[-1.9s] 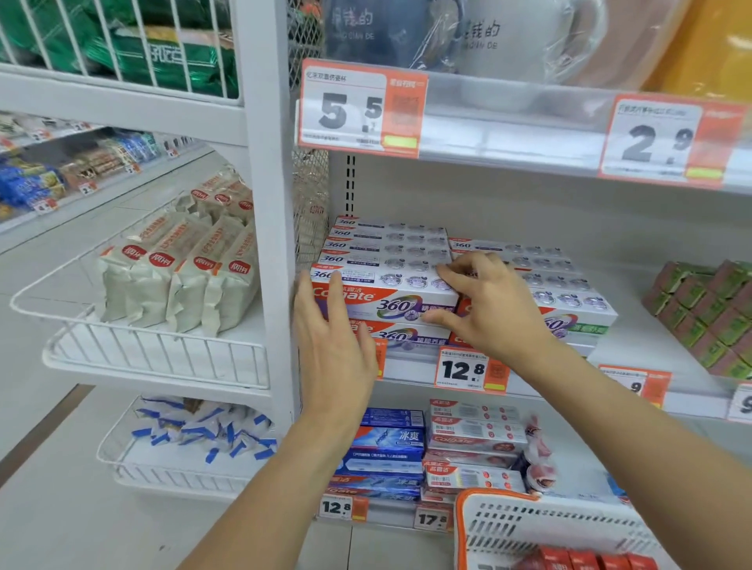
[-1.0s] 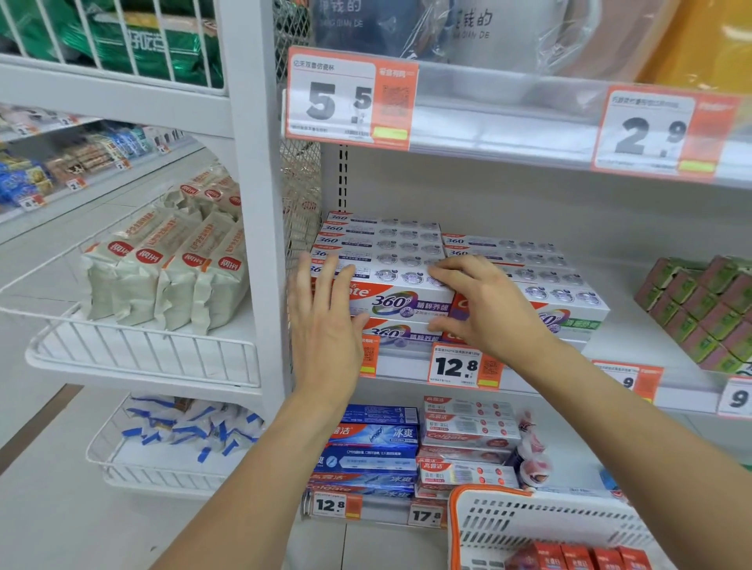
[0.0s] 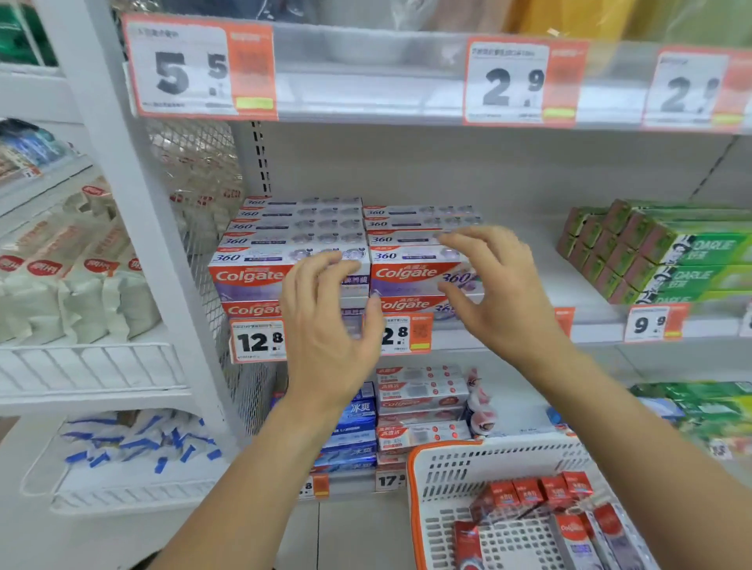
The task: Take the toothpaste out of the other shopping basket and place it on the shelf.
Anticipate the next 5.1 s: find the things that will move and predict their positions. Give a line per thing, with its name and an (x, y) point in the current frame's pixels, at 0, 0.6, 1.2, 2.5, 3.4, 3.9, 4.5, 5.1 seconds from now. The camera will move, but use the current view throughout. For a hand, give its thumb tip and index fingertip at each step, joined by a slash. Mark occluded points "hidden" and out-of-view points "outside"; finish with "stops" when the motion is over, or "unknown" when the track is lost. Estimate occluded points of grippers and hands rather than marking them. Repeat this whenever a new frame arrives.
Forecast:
pair of red Optic White toothpaste boxes: (508, 498) (508, 498) (512, 498) (591, 382) (589, 238) (549, 263) stops
left hand: (371, 295)/(354, 268) (524, 517)/(506, 488) (513, 510)/(506, 489) (599, 318)/(590, 295) (506, 282)/(494, 253) (516, 283)/(496, 252) (515, 278)/(492, 248) (548, 285)/(525, 260)
right hand: (444, 283)/(447, 235) (589, 530)/(588, 516) (551, 521)/(527, 476) (605, 345)/(596, 317) (607, 223)/(597, 199) (555, 240)/(545, 220) (559, 238)/(545, 224) (634, 267)/(645, 229)

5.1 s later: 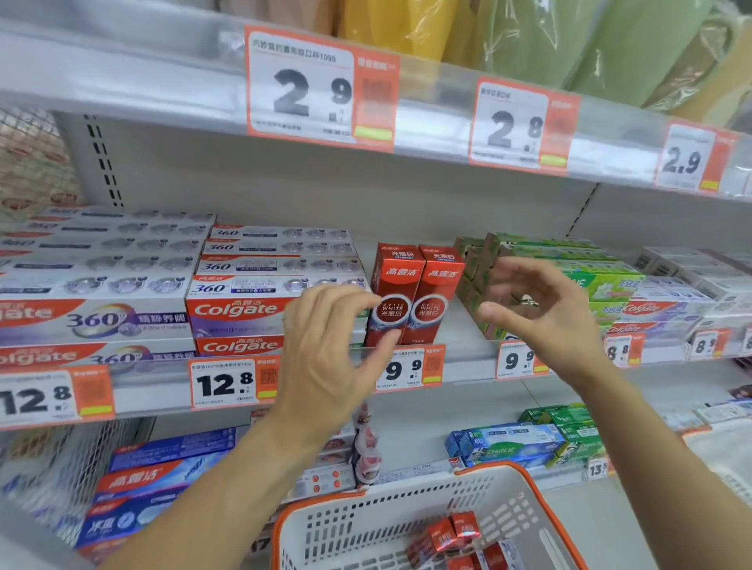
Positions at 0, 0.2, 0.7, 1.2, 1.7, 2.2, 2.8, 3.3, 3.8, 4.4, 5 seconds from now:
red Optic White toothpaste box: outside outside outside outside (401, 517) (347, 545) (385, 528) (401, 502) (412, 501) (424, 506) (459, 467)
red Optic White toothpaste box: (435, 541) (435, 541) (443, 539) (434, 537) (497, 521) (464, 527) (441, 514) (457, 484) (449, 444) (454, 424) (451, 427)
left hand: (393, 327)/(370, 298) (431, 437)/(420, 421) outside outside (432, 563)/(414, 531) (357, 553)/(350, 509) (405, 487)/(404, 455) (419, 462)/(421, 434) (453, 476)/(440, 414) (460, 455)/(441, 416) (427, 532)/(435, 475)
right hand: (480, 308)/(497, 267) (473, 434)/(488, 424) (446, 562)/(448, 534) (432, 553)/(426, 527) (491, 478)/(482, 447) (465, 467)/(456, 449) (434, 451)/(427, 435) (454, 426)/(463, 419) (453, 433)/(448, 418) (437, 479)/(437, 403) (488, 451)/(482, 386)

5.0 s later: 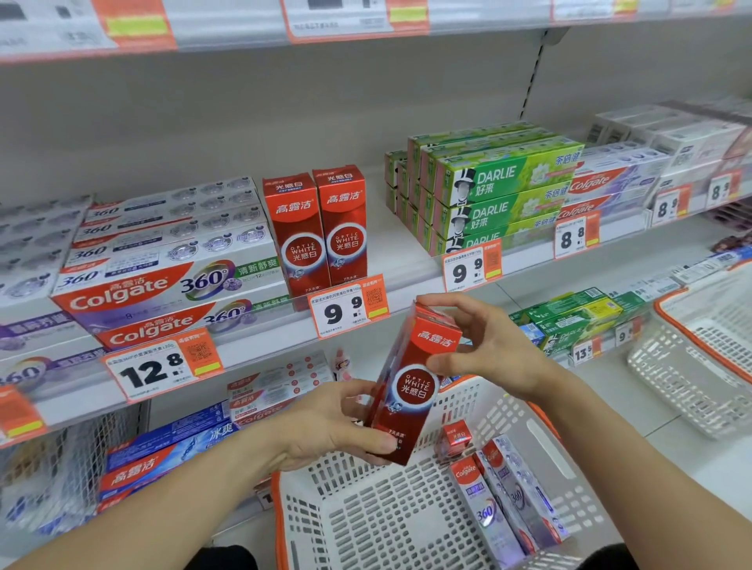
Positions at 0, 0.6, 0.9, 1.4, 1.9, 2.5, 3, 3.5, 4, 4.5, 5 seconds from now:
red Optic White toothpaste box: (414, 388) (440, 342) (443, 187) (424, 202) (425, 206) (437, 199) stops
red Optic White toothpaste box: (399, 353) (420, 292) (425, 149) (402, 176) (400, 190) (403, 179) stops
red Optic White toothpaste box: (455, 438) (455, 438) (455, 438) (455, 438) (455, 438) (455, 438) (458, 441) (431, 445) (446, 230) (401, 186) (393, 220)
left hand: (387, 455)/(395, 400) (391, 409)/(374, 309) (338, 213)/(333, 167) (341, 222)/(334, 161) (343, 230)/(336, 165) (371, 243)/(363, 205) (445, 486)/(434, 474) (443, 451)/(423, 427) (380, 252)/(358, 205) (348, 220)/(310, 152) (344, 211)/(324, 177)
right hand: (429, 368)/(419, 305) (443, 334)/(415, 232) (437, 212)/(415, 89) (429, 210)/(389, 136) (433, 203)/(391, 134) (485, 207)/(493, 182) (465, 461)/(464, 424) (441, 421)/(437, 402) (467, 205)/(450, 148) (403, 171)/(391, 113) (381, 185)/(366, 147)

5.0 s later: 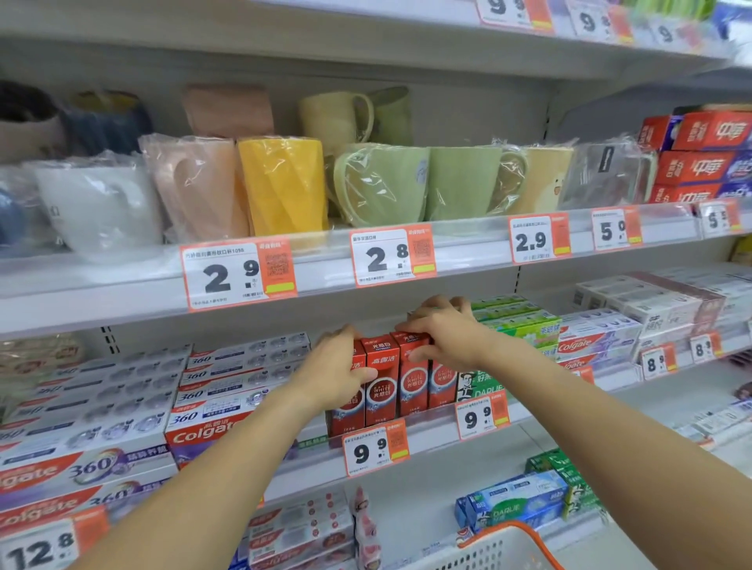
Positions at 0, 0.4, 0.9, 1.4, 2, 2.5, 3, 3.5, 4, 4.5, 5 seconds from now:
Colgate 360 box with green label: outside outside outside outside outside outside outside outside outside outside (258, 567)
left hand: (376, 369)/(363, 342) (384, 363)/(368, 337) (380, 355)/(368, 338) (384, 357)/(368, 337) (397, 384)/(396, 383) outside outside outside outside outside (320, 545)/(321, 509)
right hand: (404, 350)/(394, 320) (410, 349)/(397, 323) (414, 355)/(400, 323) (412, 354)/(399, 318) (480, 393)/(482, 382) outside outside outside outside outside (336, 530)/(325, 481)

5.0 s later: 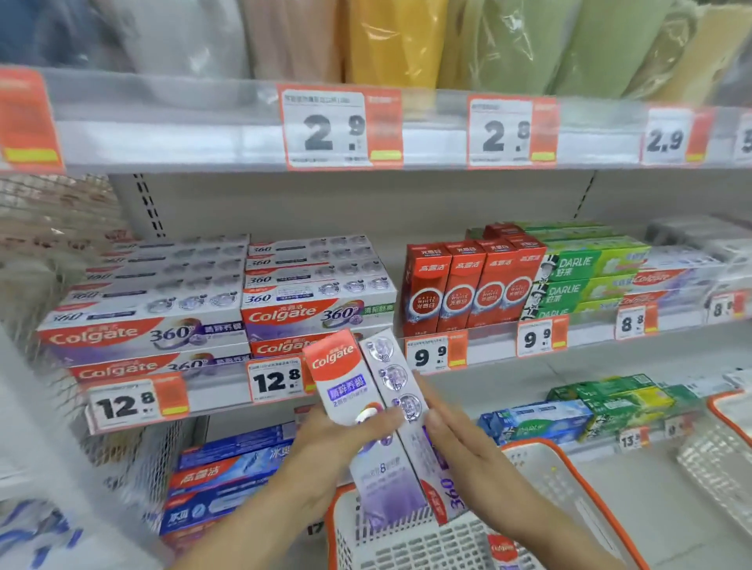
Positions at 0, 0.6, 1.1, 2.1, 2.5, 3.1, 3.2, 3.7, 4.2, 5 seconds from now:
Colgate 360 box with purple label: (363, 429) (312, 399) (303, 405) (289, 397) (226, 373) (222, 373) (223, 373) (239, 368) (262, 367) (300, 350)
Colgate 360 box with green label: (414, 423) (382, 372) (371, 418) (428, 399) (375, 313) (308, 269) (313, 269) (310, 269) (323, 272) (323, 272)
left hand: (403, 427)/(396, 399) (357, 383)/(344, 356) (347, 413)/(334, 362) (345, 394)/(316, 359) (284, 351)/(255, 344) (226, 345)/(211, 344) (226, 344)/(213, 345) (249, 342)/(234, 339) (254, 384)/(262, 344) (227, 368)/(234, 341)
right hand: (420, 416)/(404, 374) (386, 404)/(391, 361) (350, 343)/(331, 282) (468, 416)/(451, 369) (389, 348)/(382, 305) (327, 279)/(312, 242) (332, 282)/(315, 245) (329, 286)/(313, 231) (312, 397)/(290, 415) (369, 364)/(371, 308)

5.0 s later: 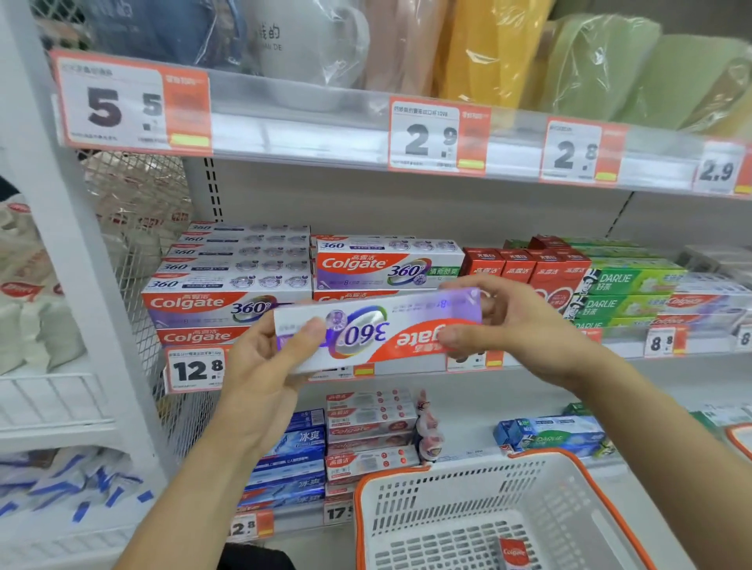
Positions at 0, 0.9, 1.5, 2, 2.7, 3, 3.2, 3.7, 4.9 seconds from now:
Colgate 360 box with purple label: (378, 329) (214, 231) (219, 245) (231, 248) stops
Colgate 360 box with purple label: (515, 555) (515, 555) (515, 555) (515, 555) outside outside (492, 558) (455, 454) (258, 269)
left hand: (330, 335)/(325, 315) (236, 302)/(189, 288) (248, 322)/(223, 286) (276, 316)/(272, 313) outside outside (476, 531)/(443, 497) (436, 433)/(385, 453) (258, 304)/(234, 300)
right hand: (443, 346)/(439, 299) (262, 233)/(252, 190) (241, 246)/(243, 221) (291, 263)/(288, 245) outside outside (506, 555)/outside (505, 463)/(486, 449) (294, 286)/(289, 244)

